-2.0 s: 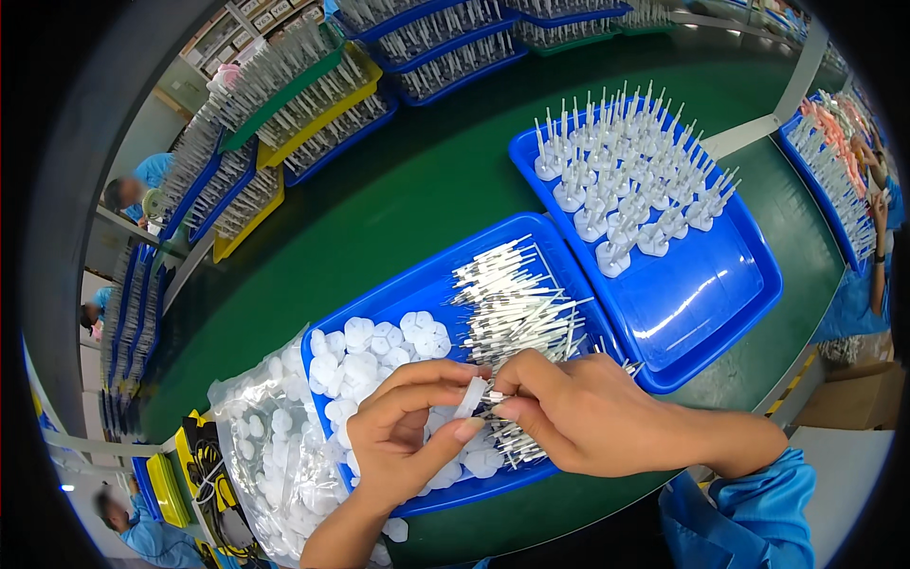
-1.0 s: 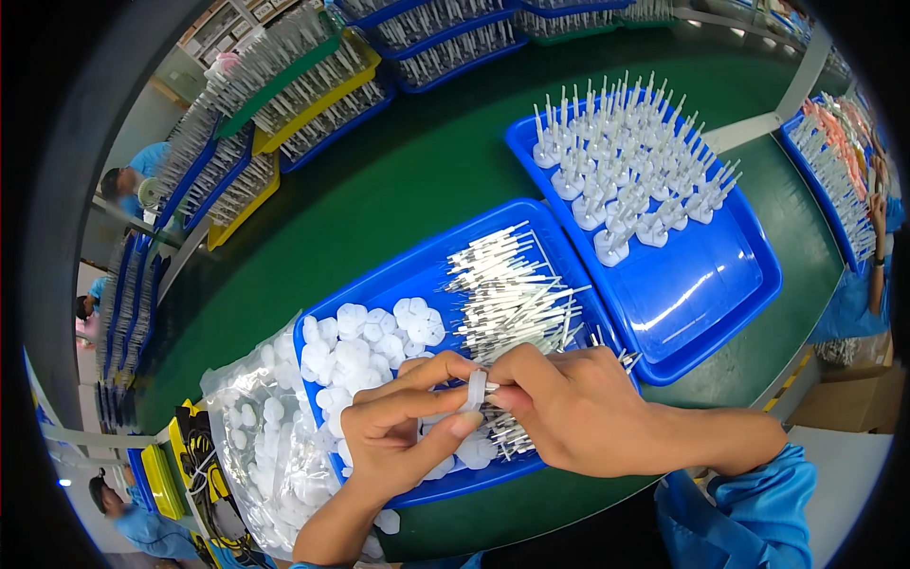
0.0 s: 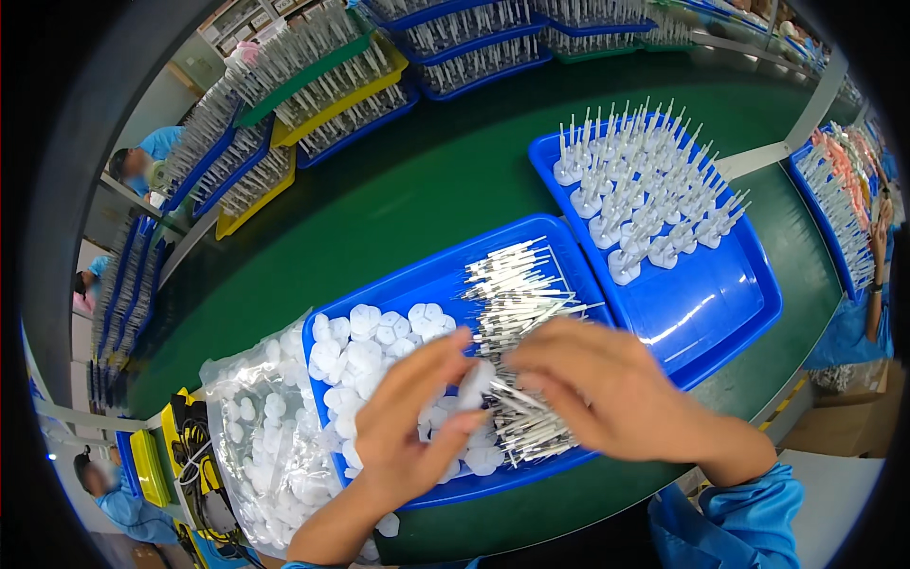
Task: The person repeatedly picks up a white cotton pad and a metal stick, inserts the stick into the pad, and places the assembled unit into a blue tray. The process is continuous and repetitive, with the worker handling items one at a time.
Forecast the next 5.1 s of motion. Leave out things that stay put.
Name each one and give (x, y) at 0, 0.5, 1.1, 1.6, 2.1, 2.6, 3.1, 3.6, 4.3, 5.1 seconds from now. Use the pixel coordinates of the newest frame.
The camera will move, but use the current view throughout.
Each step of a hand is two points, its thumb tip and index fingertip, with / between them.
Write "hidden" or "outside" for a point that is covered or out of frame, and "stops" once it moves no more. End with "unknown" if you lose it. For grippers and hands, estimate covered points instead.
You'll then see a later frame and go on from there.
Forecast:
white plastic disc: (475, 384) (456, 348) (482, 375) (475, 373) (481, 382) (491, 394) (485, 391) (484, 403) (527, 414) (737, 248)
white metal-tipped stick: (512, 403) (466, 400) (485, 427) (495, 402) (509, 415) (509, 454) hidden hidden hidden hidden
white metal-tipped stick: hidden hidden (515, 373) (509, 384) (504, 383) (507, 392) (503, 384) hidden hidden hidden
left hand: (476, 407)/(465, 358) (447, 362)/(460, 343) (452, 383)/(462, 378) (476, 407)/(463, 374) (479, 415)/(466, 379) (471, 420)/(476, 396) (483, 422)/(473, 379) (471, 422)/(464, 398) (439, 396)/(452, 380) (414, 362)/(398, 340)
right hand: (539, 382)/(529, 364) (602, 338)/(589, 319) (534, 385)/(527, 366) (522, 403)/(530, 388) (516, 397)/(527, 381) (520, 404)/(534, 389) (513, 400)/(511, 377) (500, 406)/(502, 395) (539, 412)/(542, 397) (749, 258)/(756, 259)

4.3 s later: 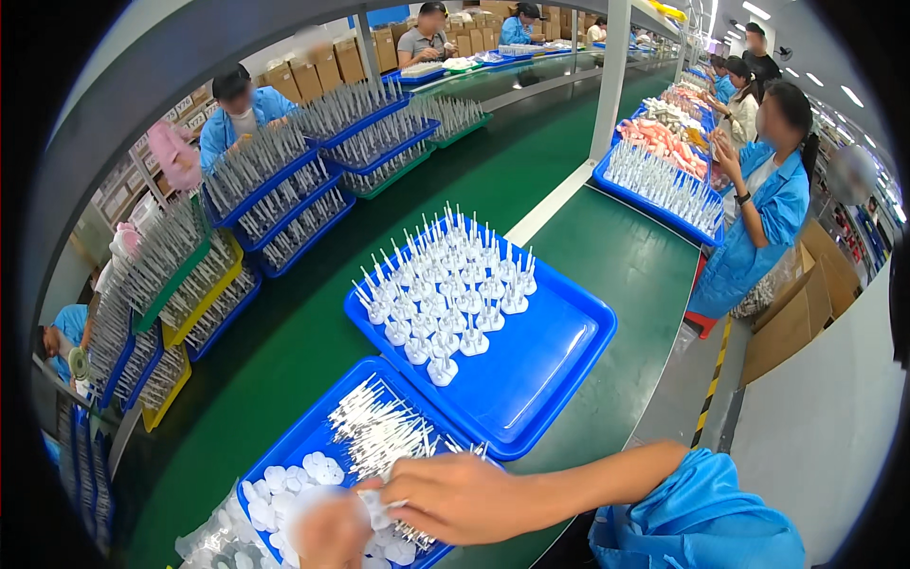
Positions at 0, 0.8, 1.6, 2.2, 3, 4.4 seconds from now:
white plastic disc: (373, 508) (544, 297) stops
white plastic disc: hidden hidden (312, 466) (323, 473) (346, 490) (345, 494)
bunch of white metal-tipped sticks: hidden hidden hidden (391, 423) (382, 481) (383, 486)
left hand: (341, 516)/(348, 502) (323, 499)/(303, 486) (309, 480)/(308, 458) (303, 478)/(318, 472) (331, 503)/(335, 486) (362, 518)/(336, 496)
right hand: (402, 504)/(396, 493) (555, 302)/(563, 297) (374, 400)/(363, 395) (398, 438)/(373, 429) (377, 493)/(374, 483) (375, 494)/(382, 484)

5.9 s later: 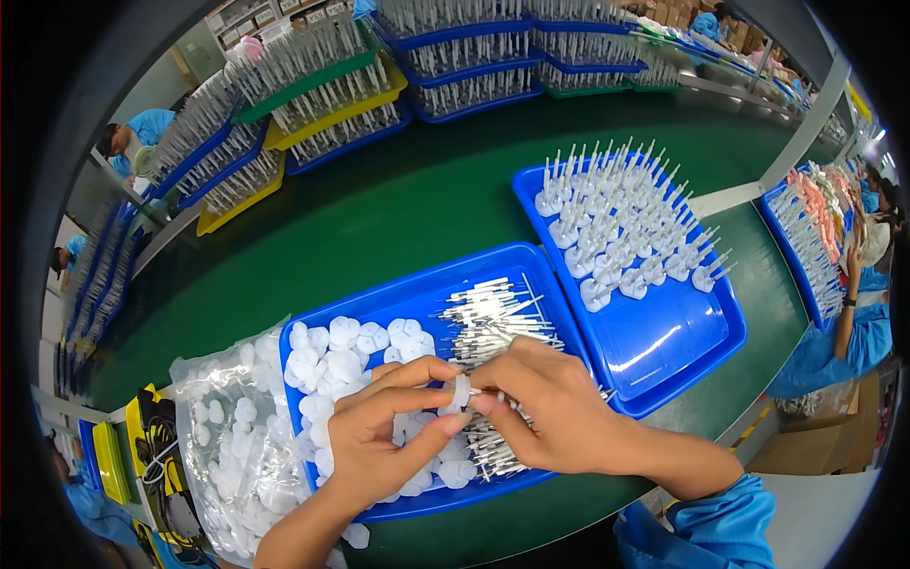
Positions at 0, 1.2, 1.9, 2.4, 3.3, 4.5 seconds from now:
white plastic disc: (458, 394) (418, 400) (398, 360) (442, 381) (454, 402) (452, 400)
bunch of white metal-tipped sticks: (492, 398) (475, 412) (472, 360) (481, 387) (483, 399) (491, 407)
left hand: (459, 426)/(451, 391) (421, 420)/(416, 388) (381, 358)/(396, 339) (420, 388)/(426, 375) (446, 431)/(451, 401) (459, 425)/(453, 390)
right hand: (482, 402)/(483, 386) (458, 413)/(459, 405) (482, 375)/(483, 364) (486, 397)/(481, 384) (484, 409)/(489, 393) (484, 414)/(477, 397)

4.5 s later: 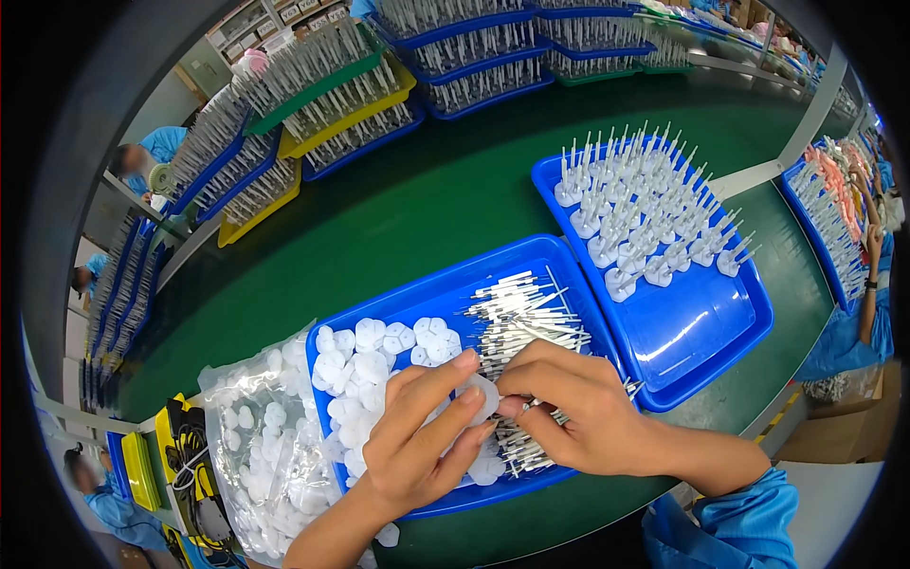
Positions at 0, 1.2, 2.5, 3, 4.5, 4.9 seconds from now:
white plastic disc: (478, 398) (468, 379) (484, 401) (479, 395) (713, 285) (711, 277)
bunch of white metal-tipped sticks: (518, 404) (513, 383) (505, 399) hidden (728, 278) hidden
left hand: (486, 422)/(478, 388) (454, 387)/(459, 378) (480, 431)/(483, 396) (488, 425)/(475, 385) (410, 383)/(401, 363) (435, 397)/(422, 379)
right hand: (510, 411)/(502, 394) (523, 396)/(512, 373) (511, 406)/(520, 395) (512, 403)/(511, 385) (720, 292)/(723, 292) (736, 291)/(739, 287)

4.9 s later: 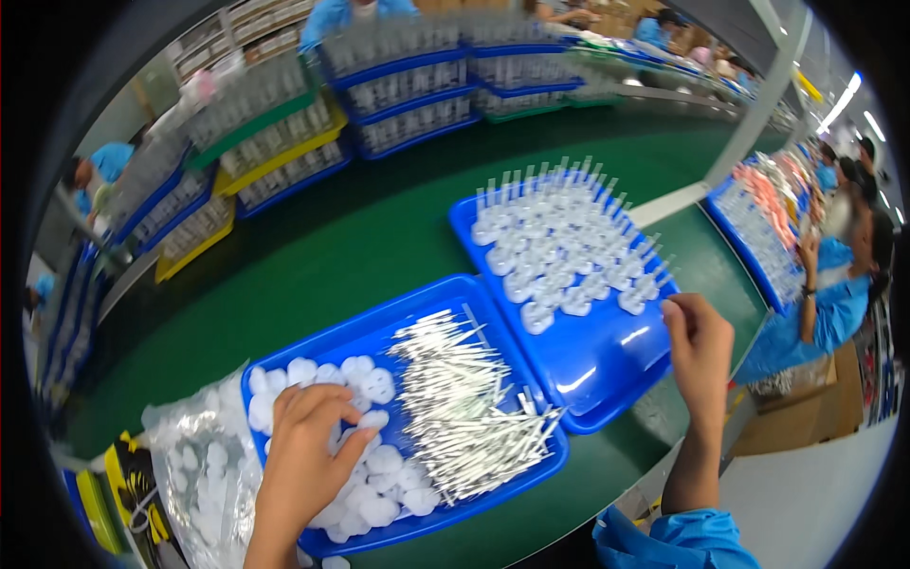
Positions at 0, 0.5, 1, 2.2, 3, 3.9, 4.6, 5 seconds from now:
white plastic disc: hidden (351, 379) (352, 385) (401, 428) (405, 429) (381, 445) (392, 412) (394, 419)
bunch of white metal-tipped sticks: hidden hidden (450, 313) (446, 427) (449, 436) (445, 466) (441, 415) (446, 422)
left hand: (366, 434)/(351, 417) (342, 391)/(345, 368) (336, 387)/(349, 380) (404, 457)/(395, 425) (411, 460)/(399, 420) (398, 465)/(382, 423) (375, 422)/(380, 407) (385, 439)/(381, 420)
right hand: (656, 312)/(659, 307) (425, 347)/(415, 338) (449, 331)/(434, 313) (433, 440)/(434, 423) (435, 437)/(429, 421) (428, 451)/(420, 436) (437, 425)/(435, 408) (441, 433)/(444, 421)

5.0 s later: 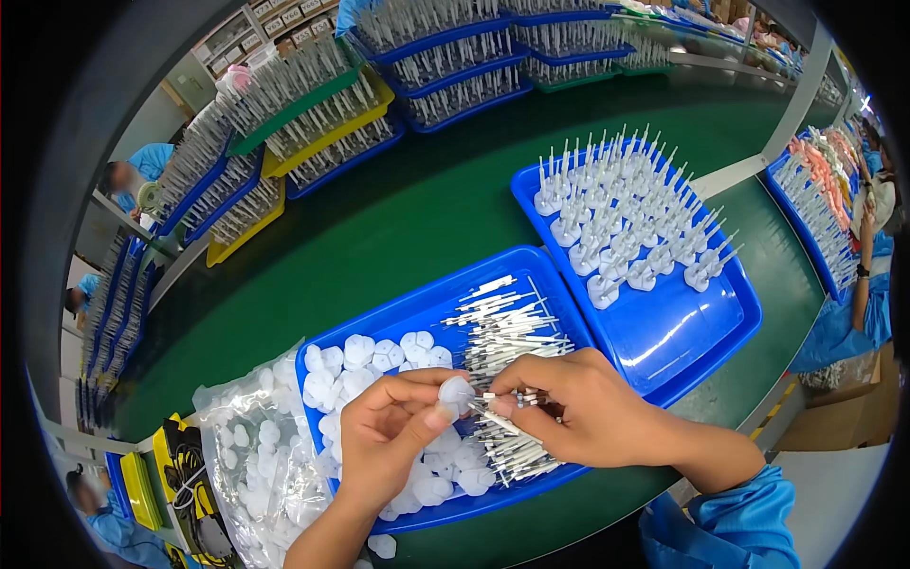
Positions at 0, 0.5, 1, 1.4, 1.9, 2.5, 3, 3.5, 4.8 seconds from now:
white plastic disc: (455, 395) (461, 404) (467, 412) (459, 406) (466, 415) (465, 416) (466, 421) (426, 397) (464, 414)
bunch of white metal-tipped sticks: (509, 400) (507, 405) (504, 415) (503, 418) (523, 418) (527, 422) (533, 429) (510, 388) (503, 411)
left hand: (444, 417)/(442, 397) (463, 435)/(457, 403) (460, 439)/(465, 408) (465, 436)/(453, 394) (474, 438)/(463, 397) (475, 440)/(465, 412) (477, 447)/(471, 414) (408, 387)/(419, 365) (463, 445)/(458, 411)
right hand: (503, 412)/(507, 398) (498, 415)/(501, 397) (514, 417)/(504, 400) (488, 420)/(485, 392) (496, 424)/(500, 407) (496, 424)/(497, 407) (494, 430)/(494, 413) (505, 401)/(498, 380) (497, 426)/(506, 410)

